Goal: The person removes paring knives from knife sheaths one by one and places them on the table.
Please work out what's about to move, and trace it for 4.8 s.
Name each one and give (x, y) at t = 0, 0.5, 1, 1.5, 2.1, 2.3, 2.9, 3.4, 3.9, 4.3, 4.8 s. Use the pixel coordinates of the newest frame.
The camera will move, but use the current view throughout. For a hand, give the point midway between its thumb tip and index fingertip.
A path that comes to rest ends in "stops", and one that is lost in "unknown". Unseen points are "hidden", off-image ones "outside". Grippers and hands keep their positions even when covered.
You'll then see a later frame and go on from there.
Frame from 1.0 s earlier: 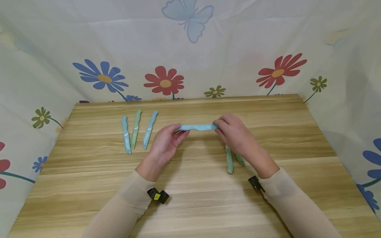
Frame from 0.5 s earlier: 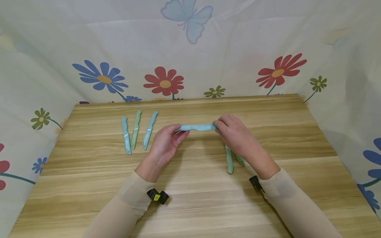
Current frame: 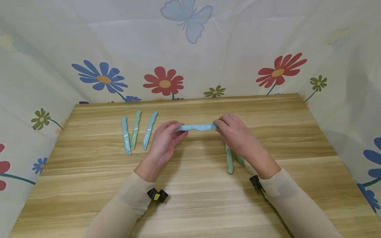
blue paring knife: (195, 128) (195, 128) (197, 128) (197, 128) (197, 128) (197, 129) (198, 131) (199, 135) stops
blue knife sheath: (212, 127) (212, 126) (211, 127) (211, 127) (212, 128) (211, 128) (211, 131) (208, 135) stops
left hand: (177, 122) (186, 124) (189, 128) (187, 127) (187, 128) (187, 128) (188, 130) (191, 135) stops
right hand: (211, 128) (211, 127) (210, 128) (209, 129) (208, 129) (208, 129) (207, 130) (202, 135) stops

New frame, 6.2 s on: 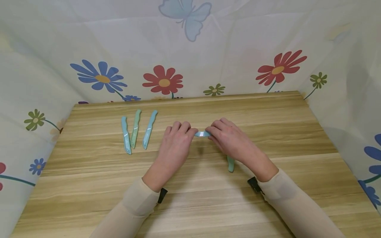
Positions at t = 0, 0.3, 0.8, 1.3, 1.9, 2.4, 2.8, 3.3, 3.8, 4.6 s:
blue paring knife: (198, 134) (198, 133) (197, 134) (196, 133) (194, 132) (193, 132) (193, 132) (191, 131) stops
blue knife sheath: (208, 134) (208, 133) (209, 133) (209, 133) (210, 132) (211, 132) (211, 132) (213, 131) stops
left hand: (190, 134) (190, 134) (190, 133) (188, 133) (187, 133) (186, 132) (185, 132) (184, 131) (183, 130) (181, 129)
right hand: (203, 135) (204, 135) (204, 134) (205, 134) (205, 133) (206, 133) (207, 133) (208, 132) (208, 132) (210, 130)

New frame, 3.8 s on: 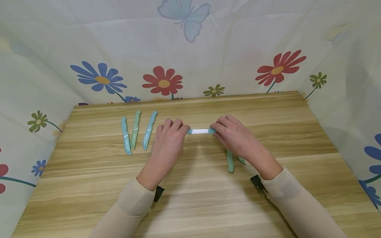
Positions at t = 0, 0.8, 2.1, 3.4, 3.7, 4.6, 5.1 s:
blue paring knife: (190, 132) (188, 130) (185, 128) (194, 137) (197, 140) (210, 150) (212, 152)
blue knife sheath: (213, 131) (214, 129) (218, 127) (222, 133) (221, 136) (218, 145) (217, 147)
left hand: (183, 131) (180, 130) (176, 128) (188, 139) (192, 141) (203, 148) (205, 149)
right hand: (208, 132) (210, 130) (214, 127) (214, 133) (213, 134) (213, 146) (215, 149)

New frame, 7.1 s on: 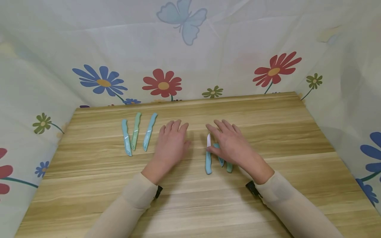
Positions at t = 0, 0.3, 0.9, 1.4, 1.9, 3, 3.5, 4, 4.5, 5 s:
blue paring knife with sheath: (149, 132) (149, 132) (149, 132) (149, 132) (150, 135) (162, 131) (163, 130) (164, 128) (165, 122) (167, 121)
left hand: (185, 133) (176, 128) (156, 116) (152, 116) (151, 114) (149, 114) (149, 114) (150, 114) (153, 109) (155, 104)
right hand: (202, 137) (200, 137) (195, 135) (189, 135) (184, 136) (169, 140) (171, 140) (173, 137) (174, 133) (176, 130)

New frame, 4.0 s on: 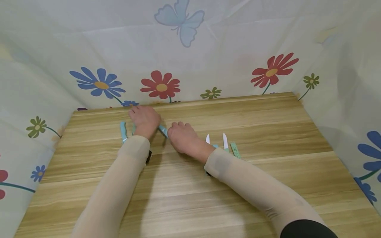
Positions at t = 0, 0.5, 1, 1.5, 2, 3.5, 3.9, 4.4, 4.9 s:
blue paring knife with sheath: (163, 130) (164, 124) (166, 122) (167, 121) (171, 121) (193, 124) (199, 127) (199, 131) (197, 132)
left hand: (148, 116) (152, 111) (153, 106) (153, 107) (153, 109) (168, 124) (174, 129) (175, 133) (174, 133)
right hand: (171, 138) (173, 134) (175, 132) (179, 131) (184, 128) (206, 125) (212, 127) (213, 130) (212, 133)

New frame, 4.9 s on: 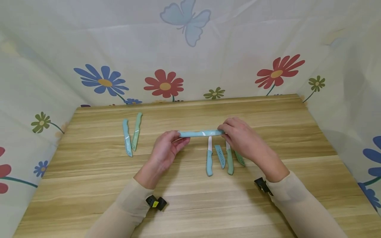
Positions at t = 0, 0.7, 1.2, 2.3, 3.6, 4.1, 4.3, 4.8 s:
left hand: (177, 133) (176, 129) (186, 130) (191, 134) (193, 138) stops
right hand: (215, 133) (215, 133) (215, 132) (215, 133) (205, 138) (206, 140) stops

